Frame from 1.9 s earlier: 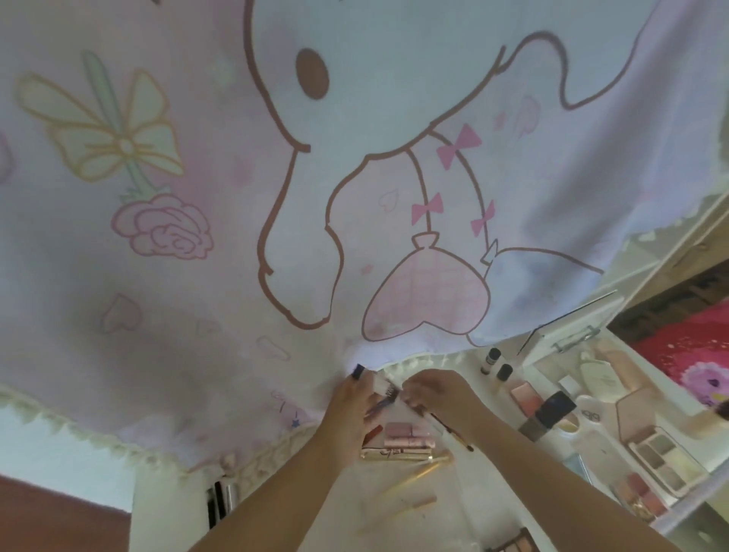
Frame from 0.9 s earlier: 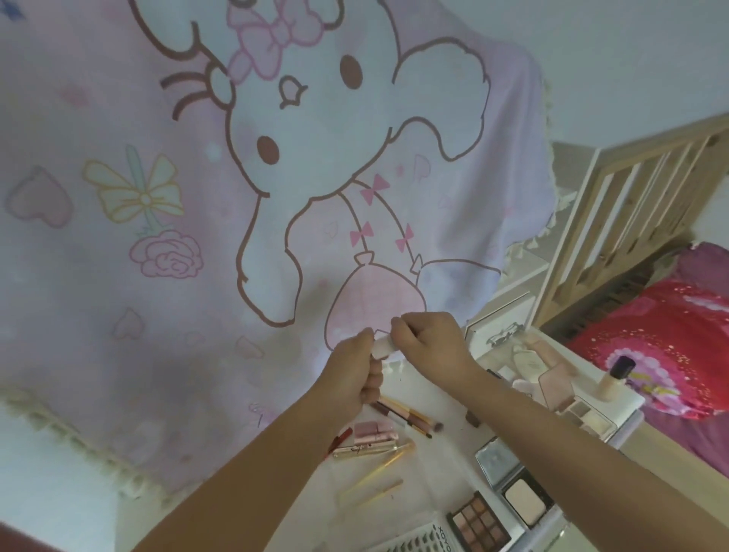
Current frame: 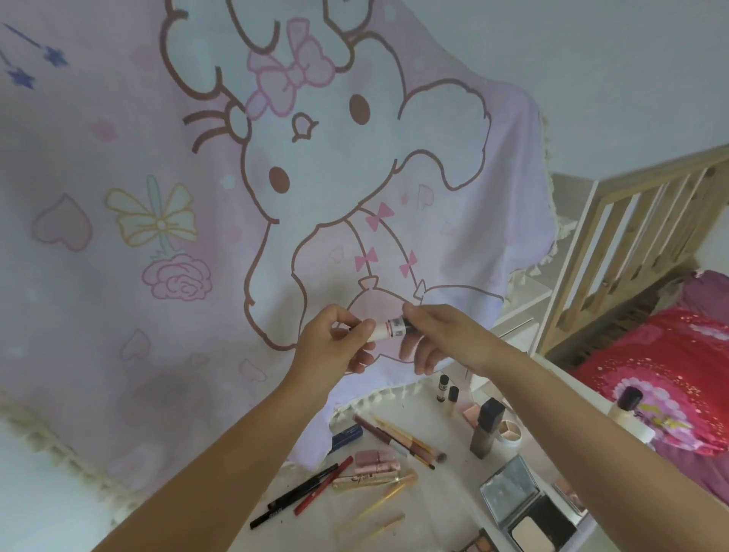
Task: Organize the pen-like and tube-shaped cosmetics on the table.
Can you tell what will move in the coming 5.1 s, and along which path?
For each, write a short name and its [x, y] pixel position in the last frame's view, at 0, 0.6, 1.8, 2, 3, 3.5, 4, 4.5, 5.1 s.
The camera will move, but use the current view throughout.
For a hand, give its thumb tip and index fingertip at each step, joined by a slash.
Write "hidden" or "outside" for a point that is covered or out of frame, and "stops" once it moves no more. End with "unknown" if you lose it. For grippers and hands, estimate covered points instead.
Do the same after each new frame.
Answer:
small pale tube with black cap: [387, 330] [376, 327] [432, 396] [430, 398] [433, 391] stops
navy blue lipstick: [345, 437] [345, 437] [345, 437] [345, 437] [350, 437] [356, 424] [388, 413] [361, 402] [383, 405]
left hand: [369, 321]/[361, 328] [358, 322]/[350, 330] [355, 441]/[349, 436] [343, 448]/[342, 437] [339, 442]/[335, 435] [346, 431]/[347, 427] [378, 417]/[384, 413] [357, 412]/[368, 402] [368, 416]/[374, 403]
right hand: [393, 310]/[390, 333] [379, 336]/[371, 316] [430, 391]/[428, 386] [431, 392]/[429, 387] [366, 428]/[354, 413] [375, 417]/[375, 419] [403, 414]/[397, 414] [410, 394]/[410, 396] [402, 403]/[400, 407]

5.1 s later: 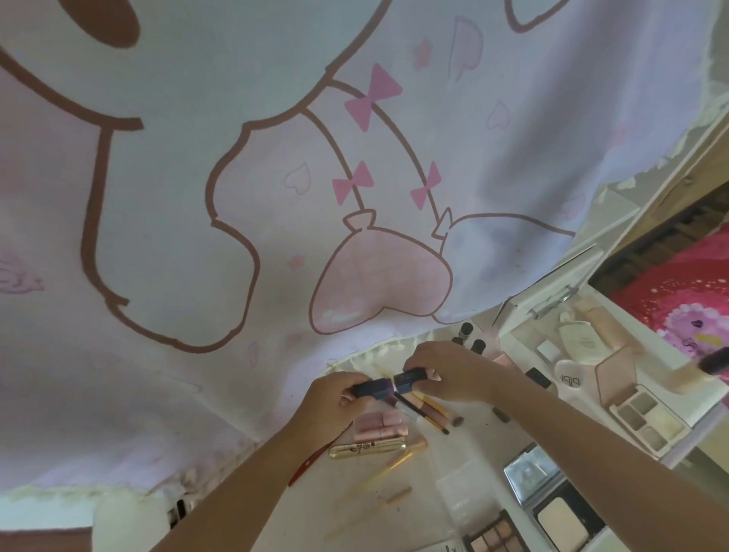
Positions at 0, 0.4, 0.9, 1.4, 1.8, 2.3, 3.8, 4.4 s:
navy blue lipstick: [387, 386] [433, 374] [463, 374] [462, 365] [468, 362] stops
dusty pink lip gloss tube: [378, 421] [378, 421] [378, 421] [378, 421] [378, 421] [369, 419] [269, 459] [258, 483]
left hand: [367, 394]/[376, 374] [419, 378]/[426, 371] [459, 373]/[459, 369] [412, 356]/[414, 337] [354, 450]/[347, 423] [340, 433]/[335, 404] [271, 471]/[267, 463] [253, 500]/[241, 472]
right hand: [412, 379]/[409, 380] [447, 371]/[441, 365] [472, 368]/[465, 360] [473, 361]/[468, 348] [398, 407]/[398, 393] [389, 418]/[378, 407] [277, 426]/[287, 472] [275, 476]/[270, 491]

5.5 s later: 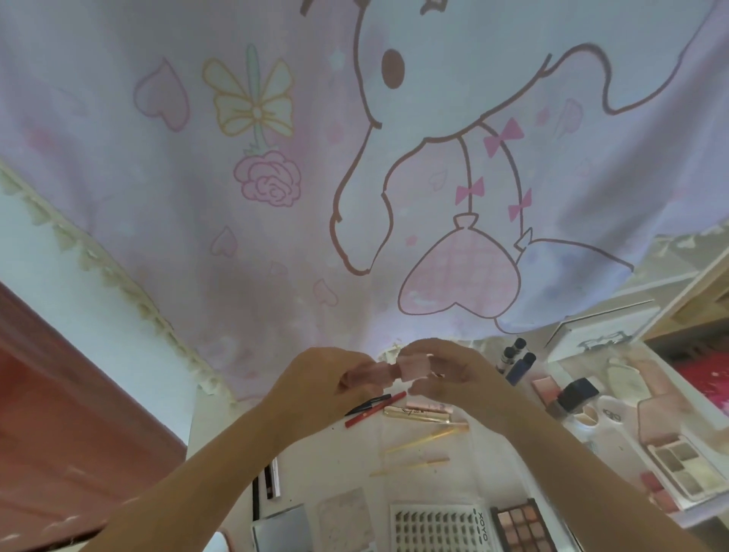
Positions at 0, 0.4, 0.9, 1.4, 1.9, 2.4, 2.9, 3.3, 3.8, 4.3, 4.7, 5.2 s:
dusty pink lip gloss tube: [390, 371] [420, 395] [480, 362] [489, 374] [495, 369] stops
black cosmetic pencil: [360, 409] [360, 409] [360, 409] [360, 409] [360, 409] [338, 407] [347, 390] [342, 392] [331, 417] [309, 427] [285, 429] [278, 429]
left hand: [382, 374]/[374, 368] [418, 399]/[406, 402] [420, 397]/[411, 390] [374, 401]/[375, 396] [326, 417]/[326, 405] [320, 409]/[326, 402] [326, 390]/[324, 412] [301, 394]/[304, 411] [290, 417]/[294, 443] [295, 449]/[284, 454] [281, 462]/[275, 473] [288, 466]/[280, 475]
right hand: [408, 380]/[397, 360] [436, 388]/[434, 390] [485, 348]/[486, 349] [488, 359]/[496, 358] [411, 389]/[415, 391] [351, 405]/[352, 399] [372, 389]/[388, 406] [403, 388]/[399, 393] [379, 394]/[376, 408] [333, 392]/[324, 396] [308, 407]/[297, 417] [287, 422]/[280, 426]

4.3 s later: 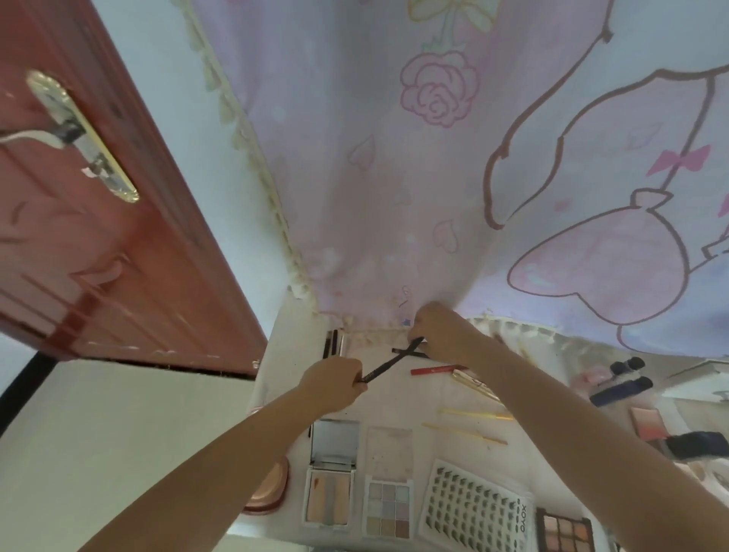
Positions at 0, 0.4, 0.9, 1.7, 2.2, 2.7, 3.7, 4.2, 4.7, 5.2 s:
black cosmetic pencil: [391, 363] [366, 366] [357, 370] stops
slim black cosmetic pencil: [410, 353] hidden hidden [411, 348] [396, 340] [449, 336] [444, 268] [462, 289] [395, 338] [361, 320]
left hand: [366, 376]/[354, 375] [347, 381]/[338, 387] [350, 386]/[341, 391] [333, 370]/[337, 361] [369, 346]/[369, 336] [402, 326]/[386, 344] [384, 282]/[373, 301] [398, 305]/[385, 324] [376, 375]/[362, 381] [366, 389]/[355, 393]
right hand: [414, 338]/[403, 338] [381, 343]/[368, 347] [358, 348]/[350, 349] [428, 356]/[426, 352] [414, 341]/[408, 337] [467, 339]/[485, 361] [543, 317]/[532, 325] [483, 310]/[473, 319] [414, 343]/[406, 343] [383, 341]/[373, 340]

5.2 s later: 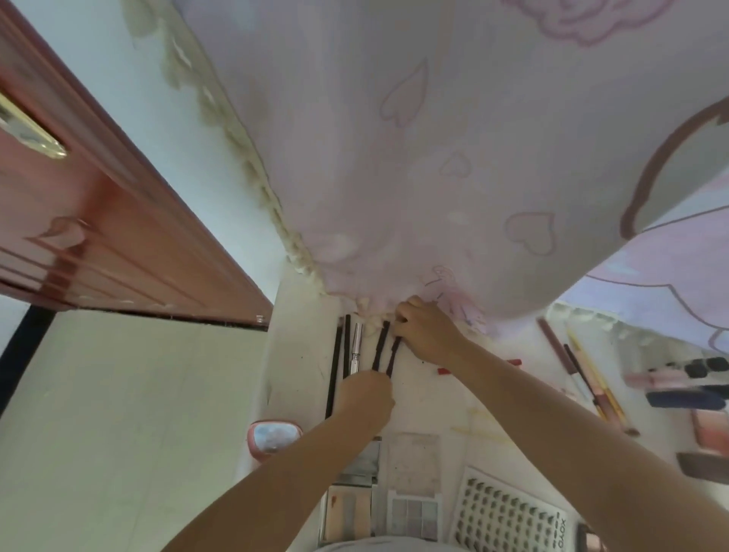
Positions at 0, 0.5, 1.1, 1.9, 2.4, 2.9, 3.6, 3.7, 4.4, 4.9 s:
red eyeliner pen: [447, 370] [465, 370] [461, 357] outside [626, 243] [606, 282] [452, 349] [431, 359] [405, 364] [405, 369]
left hand: [387, 387]/[373, 389] [394, 377]/[384, 372] [453, 356]/[445, 339] [657, 278]/[667, 327] [587, 206]/[552, 278] [539, 246]/[522, 316] [426, 355]/[421, 368] [414, 370]/[407, 371] [405, 383]/[393, 385] [428, 382]/[430, 357]
right hand: [406, 329]/[394, 325] [473, 361]/[462, 348] [482, 356]/[471, 351] outside outside [717, 289]/[662, 277] [472, 337]/[461, 333] [449, 343]/[438, 340] [409, 333]/[394, 327] [525, 384]/[516, 375]

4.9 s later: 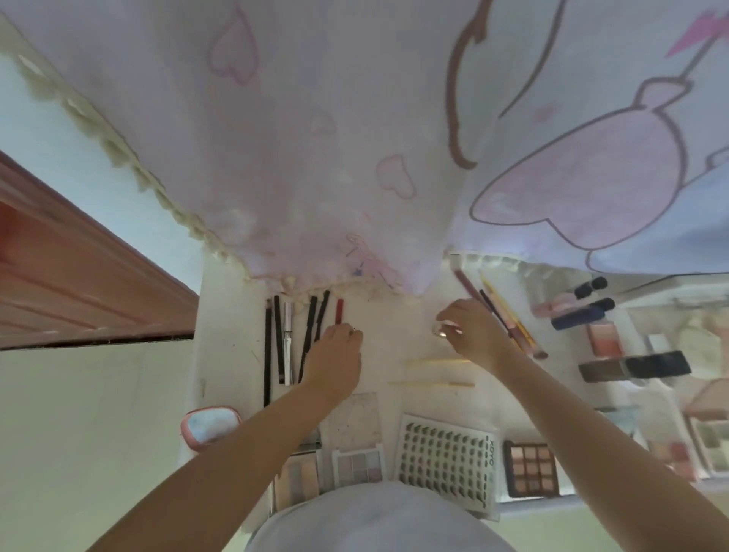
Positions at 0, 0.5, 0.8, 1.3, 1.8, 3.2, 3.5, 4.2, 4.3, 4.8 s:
gold mascara tube: [442, 331] [454, 335] [450, 339] [455, 331] [467, 243] [453, 227] [453, 231] [435, 249] [439, 244] [420, 250]
left hand: [358, 343]/[359, 321] [387, 367]/[385, 331] [387, 367]/[386, 331] [405, 352]/[399, 313] [458, 242]/[453, 228] [449, 245]/[410, 273] [446, 252]/[407, 278] [433, 261]/[397, 276] [429, 261]/[396, 268] [386, 289]/[365, 277]
right hand: [445, 328]/[438, 323] [487, 339]/[474, 322] [483, 341]/[468, 323] [487, 338]/[478, 335] [537, 205]/[546, 248] [506, 209]/[520, 253] [509, 218]/[506, 247] [482, 241]/[485, 274] [483, 263]/[485, 257] [457, 262]/[454, 227]

